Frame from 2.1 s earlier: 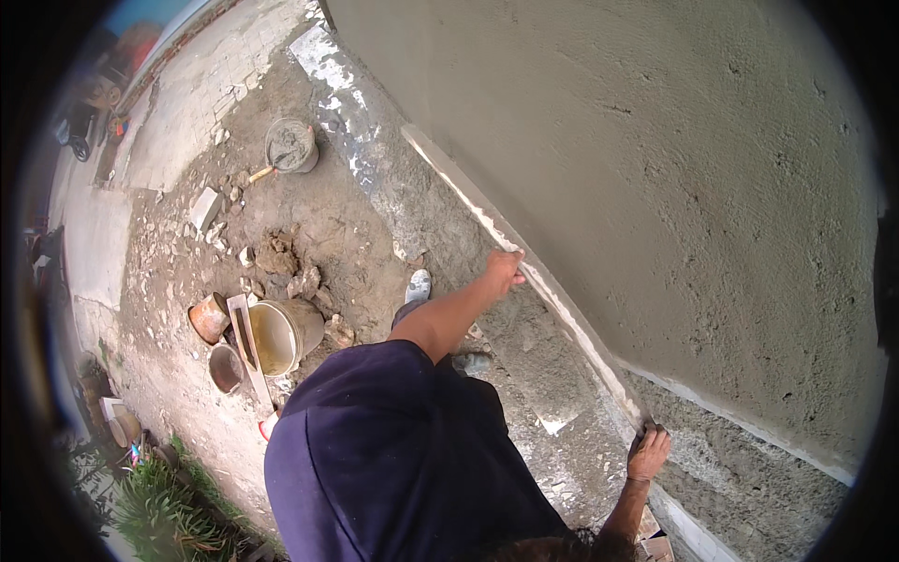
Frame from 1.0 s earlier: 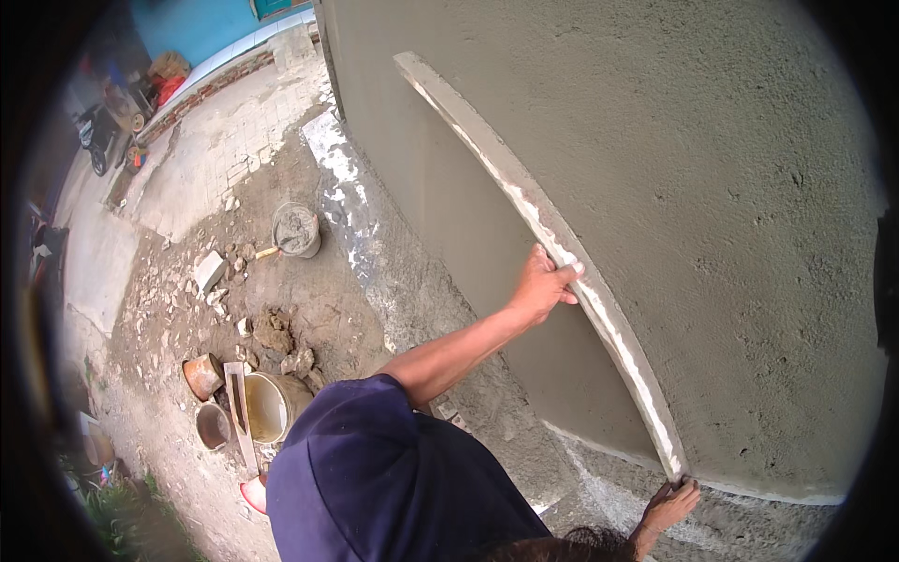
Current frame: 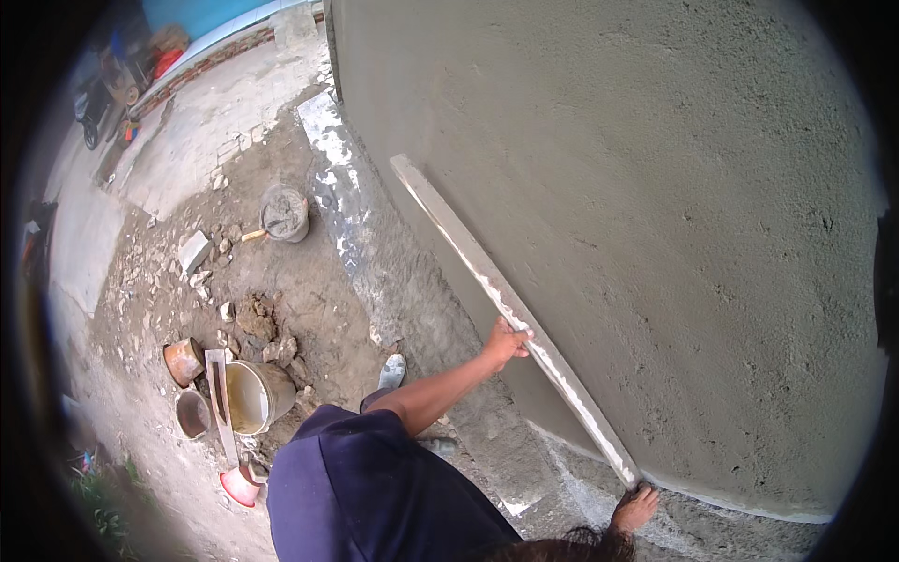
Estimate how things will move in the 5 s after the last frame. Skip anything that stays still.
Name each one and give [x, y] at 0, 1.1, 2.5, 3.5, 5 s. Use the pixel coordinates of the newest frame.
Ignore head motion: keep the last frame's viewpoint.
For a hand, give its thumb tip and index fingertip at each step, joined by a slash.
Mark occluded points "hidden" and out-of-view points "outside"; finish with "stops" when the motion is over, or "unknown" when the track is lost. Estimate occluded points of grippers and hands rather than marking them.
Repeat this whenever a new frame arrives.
long straight screed board: [520, 318] [525, 228] [716, 147] [562, 315] hidden
left hand: [533, 330]/[515, 321] [528, 239]/[512, 232] [738, 161]/[694, 125] [577, 337]/[560, 331] unknown
right hand: [635, 491]/[644, 488] [621, 455]/[634, 452] [698, 482]/[717, 483] [662, 506]/[673, 502] unknown

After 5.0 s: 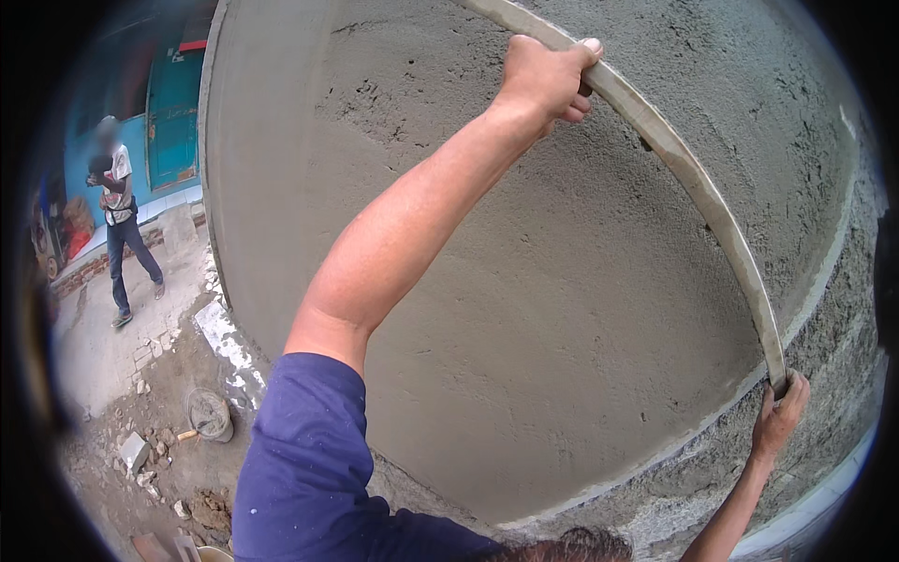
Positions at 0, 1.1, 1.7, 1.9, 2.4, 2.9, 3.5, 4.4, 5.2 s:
long straight screed board: [611, 84] [622, 133] [717, 29] [755, 35] [808, 113] [686, 330] outside [230, 470] [152, 297]
left hand: [587, 49]/[579, 72] [618, 105]/[594, 127] outside outside [808, 68]/[775, 45] [746, 414]/[727, 391] outside [291, 481]/[296, 484] [186, 338]/[186, 315]
right hand: [771, 386]/[789, 369] [830, 342]/[838, 325] [843, 251]/[851, 233] [846, 240]/[854, 224] [802, 392]/[816, 384] [701, 542]/[716, 542] outside [294, 496]/[292, 473] [134, 289]/[140, 275]

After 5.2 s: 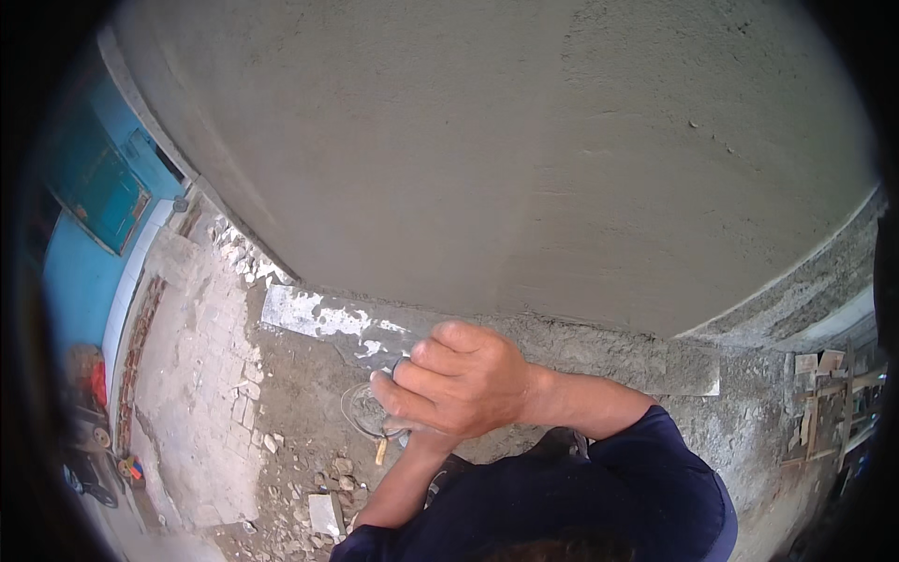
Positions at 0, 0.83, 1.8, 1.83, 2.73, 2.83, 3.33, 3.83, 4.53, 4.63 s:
long straight screed board: [400, 377] [415, 349] [366, 353] [370, 351] [395, 346] [385, 340] [324, 339] [352, 368] [367, 371] [372, 375]
trowel with wooden handle: [384, 440] [384, 440] [377, 431] [376, 430] [491, 366] [468, 365] [320, 339] [402, 403] hidden hidden
left hand: [489, 368]/[459, 338] [264, 329]/[254, 316] [234, 333]/[243, 329] [235, 331]/[244, 327] [241, 316]/[248, 309] [248, 310]/[252, 296] [226, 304]/[278, 307] [247, 327]/[257, 330] [254, 336]/[260, 335] [257, 339]/[264, 338]
right hand: [396, 414]/[388, 381] [491, 447]/[497, 447] [360, 443]/[364, 449] [359, 446]/[366, 451] [494, 384]/[498, 388] [473, 388]/[475, 388] [325, 382]/[335, 380] [381, 443]/[380, 431] unknown

